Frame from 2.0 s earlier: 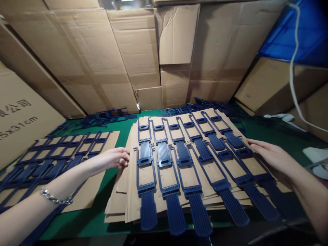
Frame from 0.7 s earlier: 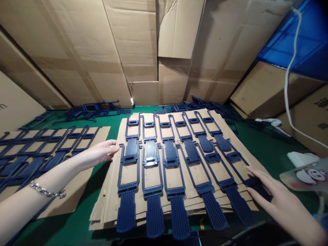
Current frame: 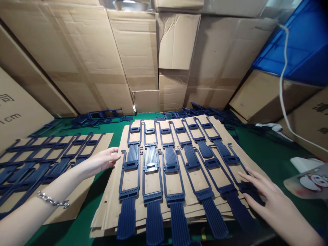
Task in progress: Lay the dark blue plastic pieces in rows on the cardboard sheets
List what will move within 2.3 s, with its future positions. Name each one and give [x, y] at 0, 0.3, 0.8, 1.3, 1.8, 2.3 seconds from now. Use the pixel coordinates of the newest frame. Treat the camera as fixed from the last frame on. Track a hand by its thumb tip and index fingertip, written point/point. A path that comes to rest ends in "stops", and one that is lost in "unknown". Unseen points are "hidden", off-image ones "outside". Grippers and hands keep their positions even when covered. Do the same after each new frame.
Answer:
left hand: [123, 155]/[123, 154] [123, 154]/[123, 153] [123, 153]/[120, 153] [124, 153]/[118, 158] stops
right hand: [247, 189]/[240, 174] [254, 193]/[244, 178] [247, 188]/[238, 174] [242, 164]/[238, 159] [210, 176]/[205, 161] [209, 175]/[204, 161]

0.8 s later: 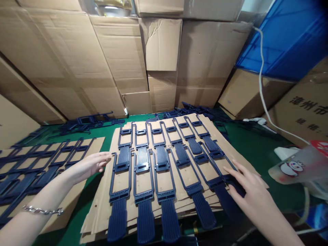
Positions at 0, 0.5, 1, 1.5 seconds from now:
right hand: [232, 180]/[225, 168] [229, 158]/[226, 154] [200, 171]/[196, 158] [199, 171]/[194, 158]

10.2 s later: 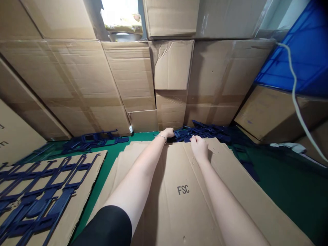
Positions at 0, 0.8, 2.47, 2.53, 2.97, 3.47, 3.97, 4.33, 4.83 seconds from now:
dark blue plastic piece: hidden hidden hidden hidden hidden [139, 165] [151, 155] [132, 170] [117, 192]
dark blue plastic piece: hidden hidden hidden hidden [113, 164] [108, 165] [90, 164] [84, 162] hidden
right hand: [194, 137]/[190, 141] [190, 136]/[188, 142] [190, 138]/[187, 141] [190, 138]/[188, 141] [188, 139]/[186, 142] [155, 153]/[160, 159] [163, 149]/[168, 148] [146, 182]/[146, 174] [135, 220]/[135, 202]

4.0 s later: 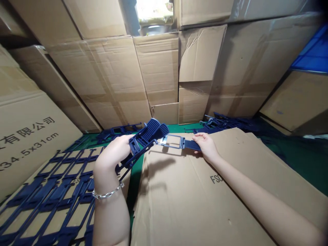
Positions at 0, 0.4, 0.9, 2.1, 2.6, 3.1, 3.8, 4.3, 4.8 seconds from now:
dark blue plastic piece: [179, 143] [167, 155] [159, 172] [161, 166] [161, 173] stops
dark blue plastic piece: hidden hidden hidden hidden [179, 154] [185, 148] [206, 180] [189, 190] [177, 169]
dark blue plastic piece: hidden hidden hidden hidden hidden hidden [139, 130] [141, 135] [147, 142]
dark blue plastic piece: [134, 148] [130, 147] hidden [142, 143] [165, 158] [147, 141] [132, 141] [135, 144] [139, 150]
left hand: [136, 143]/[141, 143] [132, 145]/[132, 150] unknown
right hand: [192, 137]/[194, 137] [182, 165]/[180, 159] [181, 193]/[175, 180] [157, 188]/[156, 171] [176, 154]/[176, 156] [185, 149]/[185, 149] [220, 203]/[224, 166] [187, 207]/[181, 182] [171, 176]/[171, 162]

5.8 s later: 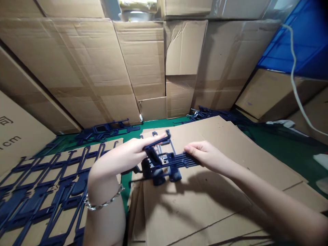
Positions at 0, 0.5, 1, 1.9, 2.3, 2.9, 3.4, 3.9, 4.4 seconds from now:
dark blue plastic piece: [169, 163] [203, 147] [190, 147] [185, 150] stops
dark blue plastic piece: [151, 154] [121, 137] [131, 138] [151, 149] [175, 159] [216, 156] [207, 150] [200, 150] [200, 150]
left hand: [156, 146]/[163, 136] [120, 123]/[125, 110] [126, 129]/[138, 116] [148, 136]/[154, 128] [174, 144]/[177, 147] [170, 146]/[171, 138] [180, 151]/[179, 145] [189, 157]/[179, 137] [195, 123]/[190, 116]
right hand: [183, 147]/[189, 161] [213, 154]/[211, 152] [189, 152]/[185, 143] [184, 149]/[184, 132] [169, 167]/[173, 175] [214, 140]/[212, 141] [196, 148]/[198, 140] [197, 121]/[203, 114] [212, 120]/[209, 121]

